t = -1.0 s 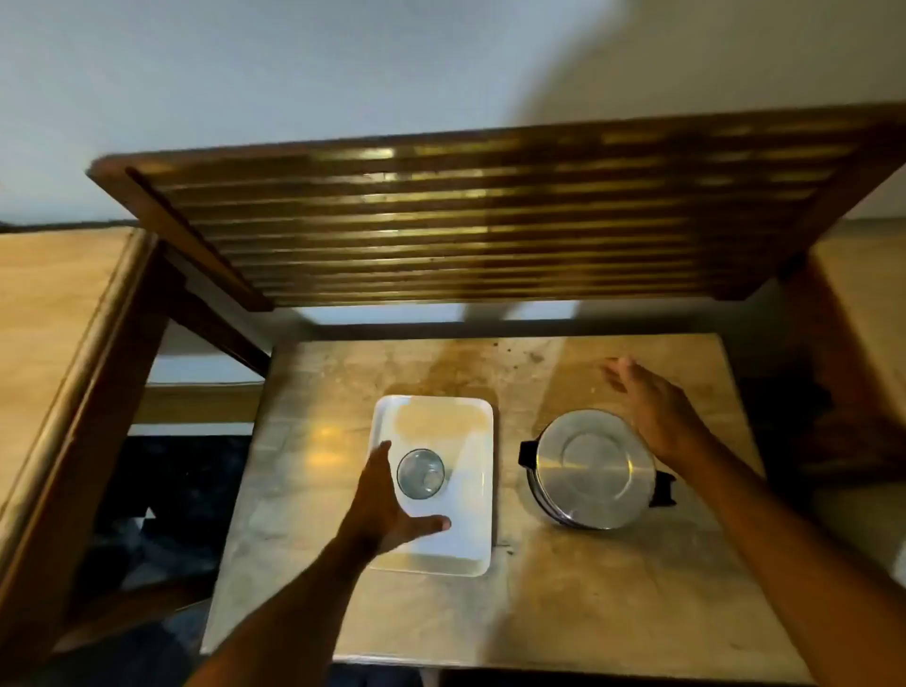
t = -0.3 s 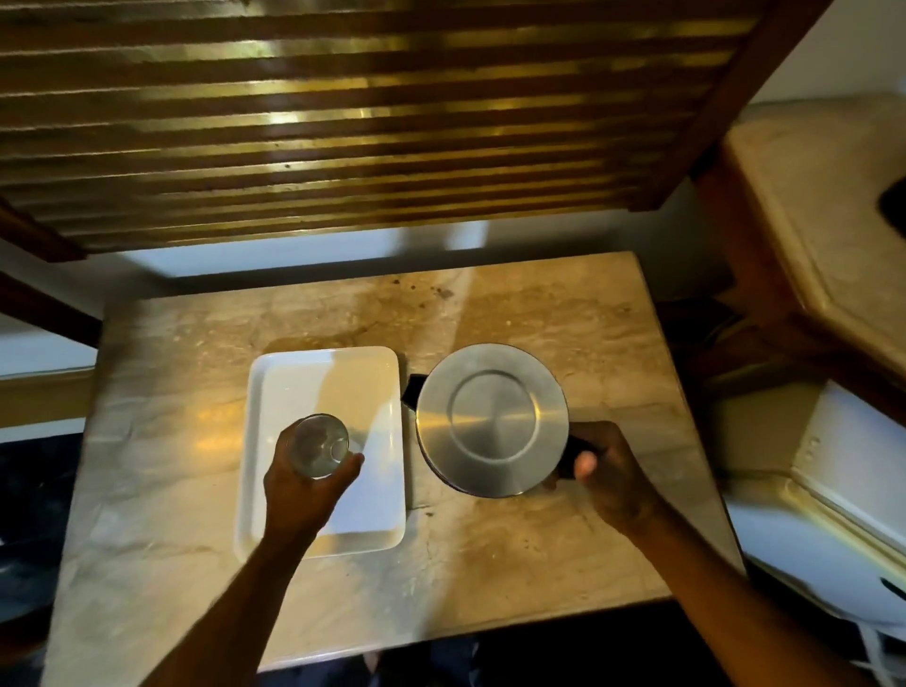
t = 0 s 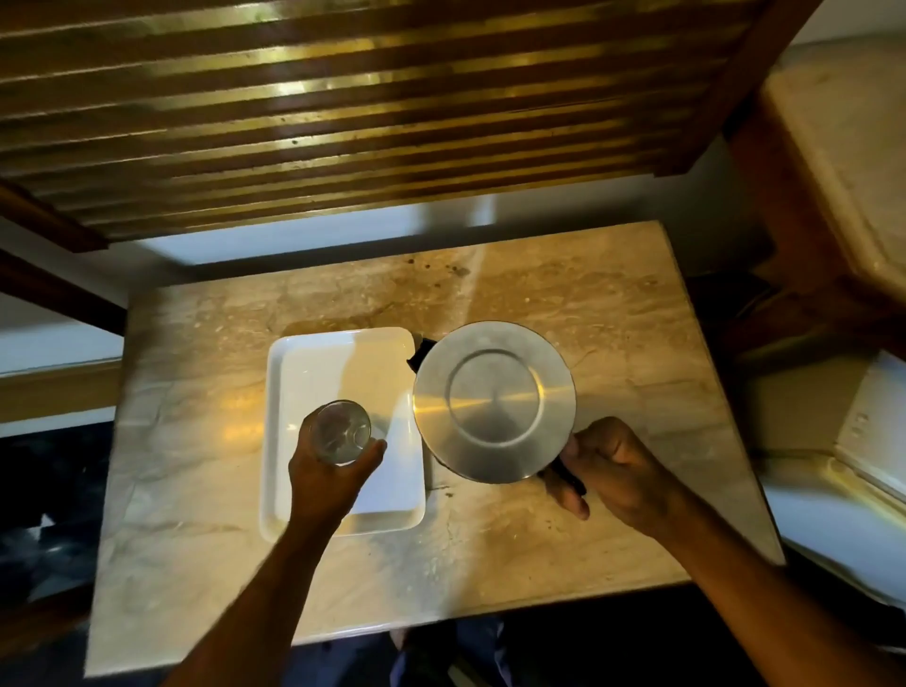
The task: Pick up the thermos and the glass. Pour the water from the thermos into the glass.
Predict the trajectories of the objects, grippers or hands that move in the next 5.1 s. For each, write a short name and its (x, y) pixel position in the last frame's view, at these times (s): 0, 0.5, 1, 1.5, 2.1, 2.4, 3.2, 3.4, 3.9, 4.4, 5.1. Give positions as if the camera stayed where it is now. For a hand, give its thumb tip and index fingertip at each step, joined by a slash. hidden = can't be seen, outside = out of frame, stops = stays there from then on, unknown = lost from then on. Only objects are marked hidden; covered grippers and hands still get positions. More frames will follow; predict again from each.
clear drinking glass: (341, 433) (272, 415) hidden hidden hidden hidden hidden hidden hidden hidden hidden
steel thermos with blue handle: (494, 404) (484, 373) hidden hidden hidden hidden hidden hidden hidden hidden hidden
left hand: (384, 446)/(341, 413) (340, 443)/(278, 392) unknown
right hand: (548, 430)/(560, 501) (587, 342)/(601, 446) unknown

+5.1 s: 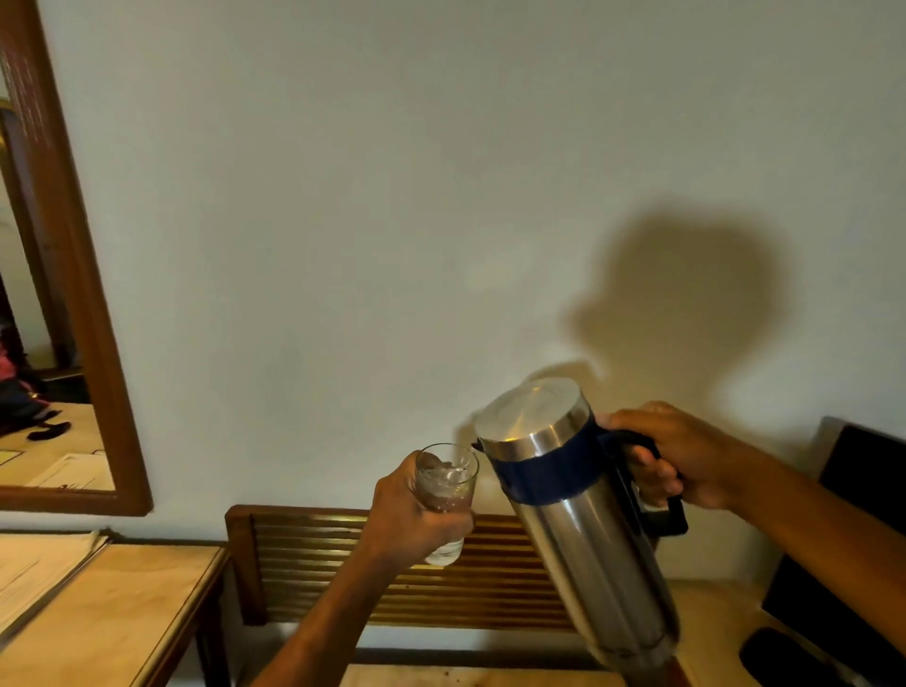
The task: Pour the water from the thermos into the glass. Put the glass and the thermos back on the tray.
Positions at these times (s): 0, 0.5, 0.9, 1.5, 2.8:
clear drinking glass: (444, 501) (430, 592) outside outside outside
steel thermos with blue handle: (583, 524) (530, 627) outside outside outside
left hand: (477, 526)/(459, 469) (455, 620)/(434, 566) outside outside outside
right hand: (597, 418)/(645, 461) (578, 597)/(592, 645) outside outside outside

